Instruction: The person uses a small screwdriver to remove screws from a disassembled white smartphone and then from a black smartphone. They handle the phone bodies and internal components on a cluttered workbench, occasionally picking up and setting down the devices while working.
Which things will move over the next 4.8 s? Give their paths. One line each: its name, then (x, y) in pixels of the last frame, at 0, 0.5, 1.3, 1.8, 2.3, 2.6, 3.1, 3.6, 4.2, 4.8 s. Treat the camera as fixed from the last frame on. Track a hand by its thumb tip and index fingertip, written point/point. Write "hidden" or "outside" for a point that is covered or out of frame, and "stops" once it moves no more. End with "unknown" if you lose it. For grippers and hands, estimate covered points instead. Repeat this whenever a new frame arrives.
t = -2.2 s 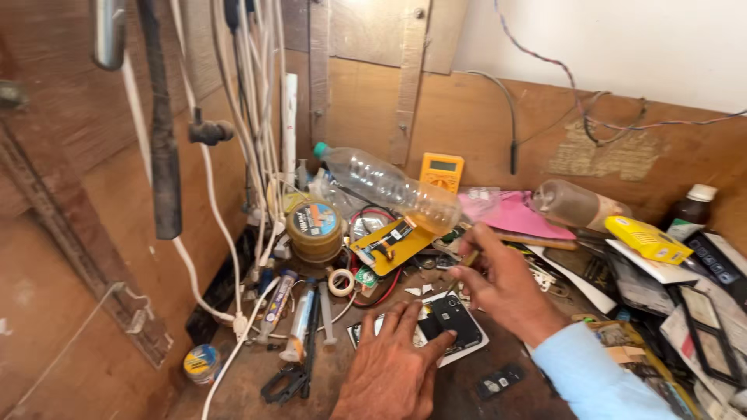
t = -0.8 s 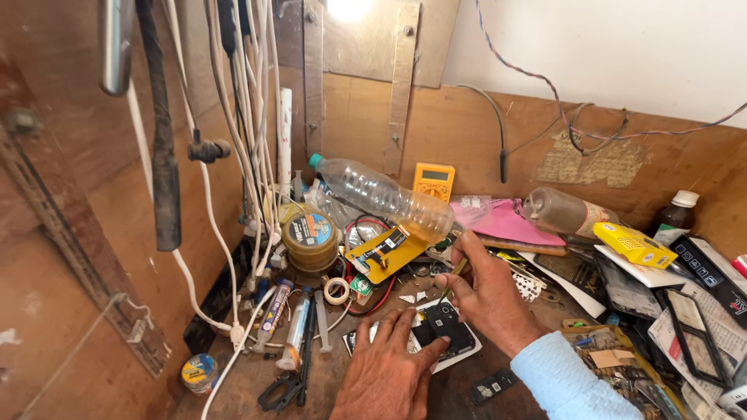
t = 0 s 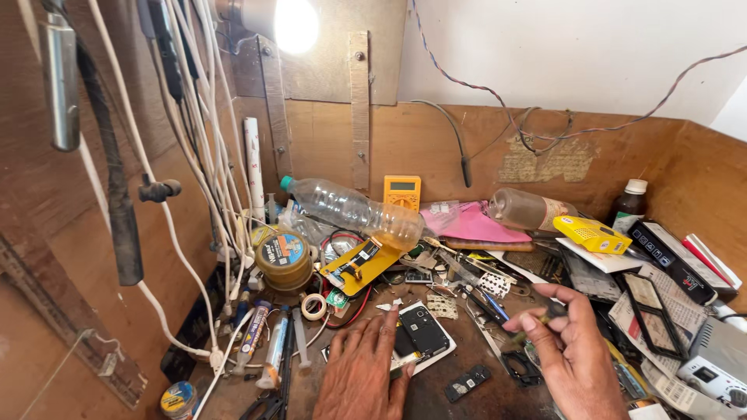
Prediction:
small yellow-green screwdriver: (531, 329) (520, 363) (492, 355) (468, 338) (473, 335) (472, 336) (468, 342) (464, 343) (480, 336) (485, 321)
disassembled white smartphone: (397, 349) (421, 372) (408, 370) (403, 367) (403, 367) (403, 364) (404, 367) stops
small black phone cover strip: (468, 383) (468, 383) (468, 383) (468, 383) (468, 383) (468, 383) (475, 410) (469, 403) (482, 401) (476, 407)
left hand: (408, 369)/(388, 304) (430, 394)/(405, 330) (420, 394)/(396, 334) (415, 397)/(394, 339) stops
right hand: (529, 323)/(537, 296) (496, 369)/(508, 360) (473, 359)/(485, 350) (446, 346)/(458, 342) (453, 343)/(454, 340) (451, 346)/(459, 344) (452, 349)/(461, 342) (454, 350)/(461, 337) (461, 341)/(472, 336) (465, 323)/(477, 321)

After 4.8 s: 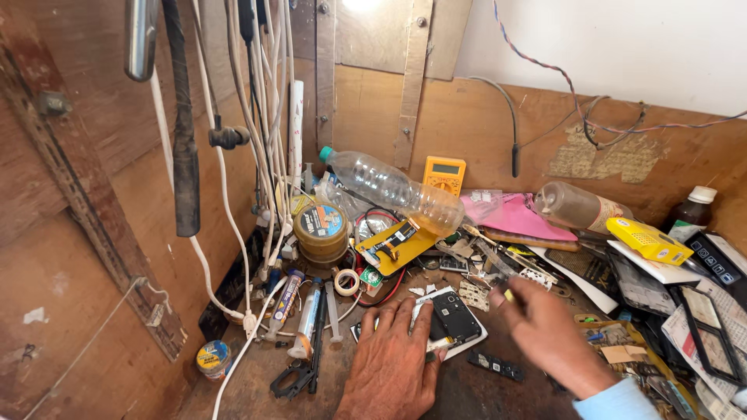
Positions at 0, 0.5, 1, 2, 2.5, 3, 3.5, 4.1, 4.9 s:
small yellow-green screwdriver: (509, 295) (510, 299) (510, 305) (500, 299) (502, 300) (494, 296) (492, 297) stops
left hand: (436, 356)/(421, 303) (437, 359)/(421, 307) (437, 361)/(420, 307) (437, 364)/(421, 310) (434, 366)/(418, 312) (432, 366)/(416, 313) (428, 368)/(413, 313) stops
right hand: (489, 295)/(500, 296) (507, 298)/(519, 273) (507, 304)/(518, 280) (489, 307)/(493, 286) (484, 303)/(499, 288) (474, 302)/(490, 285) (465, 301)/(489, 287) (474, 307)/(491, 262) (483, 302)/(496, 253)

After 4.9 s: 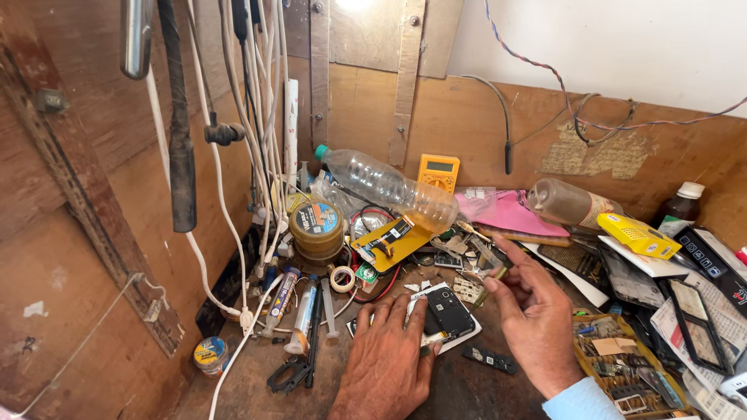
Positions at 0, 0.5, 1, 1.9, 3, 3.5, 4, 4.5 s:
small yellow-green screwdriver: (494, 280) (491, 310) (472, 310) (547, 329) (566, 394) (539, 405) (520, 373) (546, 330)
disassembled white smartphone: (424, 324) (423, 324) (423, 324) (428, 336) (383, 326) stops
left hand: (434, 348)/(417, 298) (431, 349)/(415, 297) (430, 350)/(413, 298) (452, 366)/(436, 325) (360, 417)/(372, 371) (346, 390)/(359, 354) outside/(352, 378) (397, 401)/(394, 358)
right hand: (489, 286)/(501, 238) (471, 312)/(484, 307) (466, 317)/(474, 306) (538, 337)/(544, 329) (538, 385)/(553, 375) (512, 393)/(529, 384) (499, 366)/(508, 365) (529, 325)/(542, 329)

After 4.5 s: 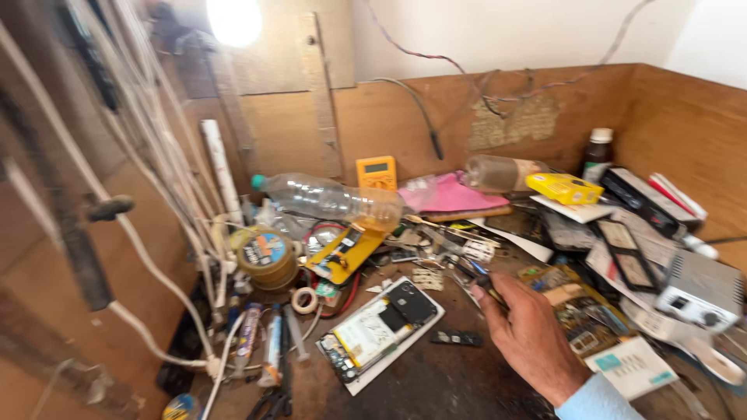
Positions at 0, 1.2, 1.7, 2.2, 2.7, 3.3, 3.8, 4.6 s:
small yellow-green screwdriver: (493, 292) (484, 271) (484, 329) (520, 277) (506, 258) (504, 285) (482, 254) hidden
black smartphone: hidden (421, 272) (405, 256) (443, 282) (455, 293) (453, 283) (452, 256) (498, 206)
left hand: (369, 394)/(364, 356) (379, 266)/(401, 247) (344, 252)/(386, 225) (363, 276)/(407, 274) (424, 304)/(440, 286) (423, 293)/(439, 275) (399, 260)/(458, 255) (405, 278)/(388, 256)
right hand: (477, 292)/(490, 293) (458, 255)/(454, 282) (475, 276)/(443, 298) (521, 229)/(499, 261) (502, 210)/(470, 233) (484, 235)/(474, 261) (439, 260)/(455, 267) (483, 230)/(519, 221)

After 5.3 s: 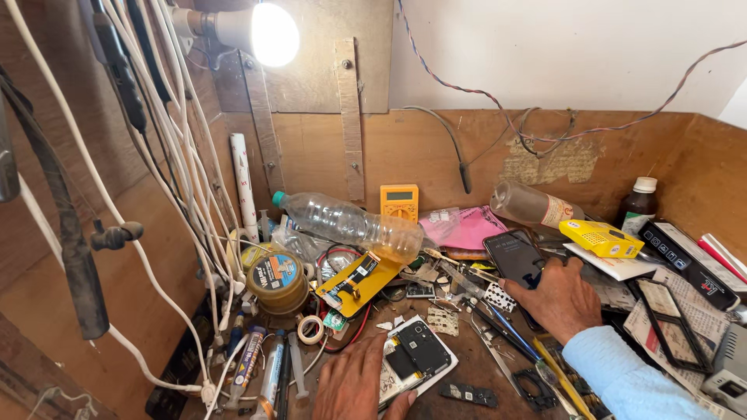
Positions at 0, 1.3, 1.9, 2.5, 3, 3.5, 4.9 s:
small yellow-green screwdriver: hidden (494, 376) (492, 369) (494, 376) (485, 368) (487, 370) (447, 333)
disassembled white smartphone: (392, 367) (369, 380) (366, 385) (362, 386) (362, 390) (360, 390) (353, 380)
left hand: (409, 393)/(375, 330) (400, 403)/(367, 341) (399, 404)/(366, 344) (397, 405)/(365, 344) (398, 407)/(365, 343) (397, 406)/(366, 343) (391, 399)/(360, 338)
right hand: (502, 287)/(550, 277) (468, 392)/(481, 381) (467, 376)/(483, 359) (471, 381)/(482, 371) (460, 375)/(477, 364) (459, 383)/(479, 378) (430, 340)/(441, 336)

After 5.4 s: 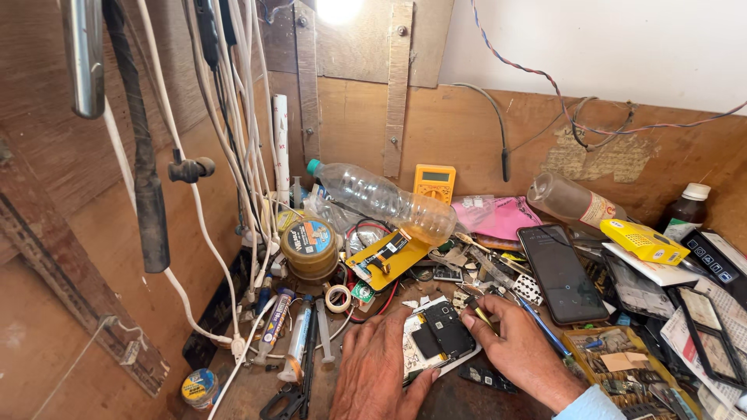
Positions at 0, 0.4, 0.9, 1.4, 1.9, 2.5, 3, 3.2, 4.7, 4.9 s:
small yellow-green screwdriver: (481, 314) (486, 322) (483, 328) (489, 322) (489, 324) (520, 307) (502, 334) (493, 334) (489, 340) (490, 341)
right hand: (466, 319)/(473, 317) (471, 329)/(480, 329) (469, 335)/(475, 328) (471, 328)/(478, 327) (470, 331)/(476, 326) (508, 307)/(502, 320) (480, 341)/(490, 340) (470, 342)/(481, 334) (478, 348)/(485, 329) (479, 348)/(487, 335)

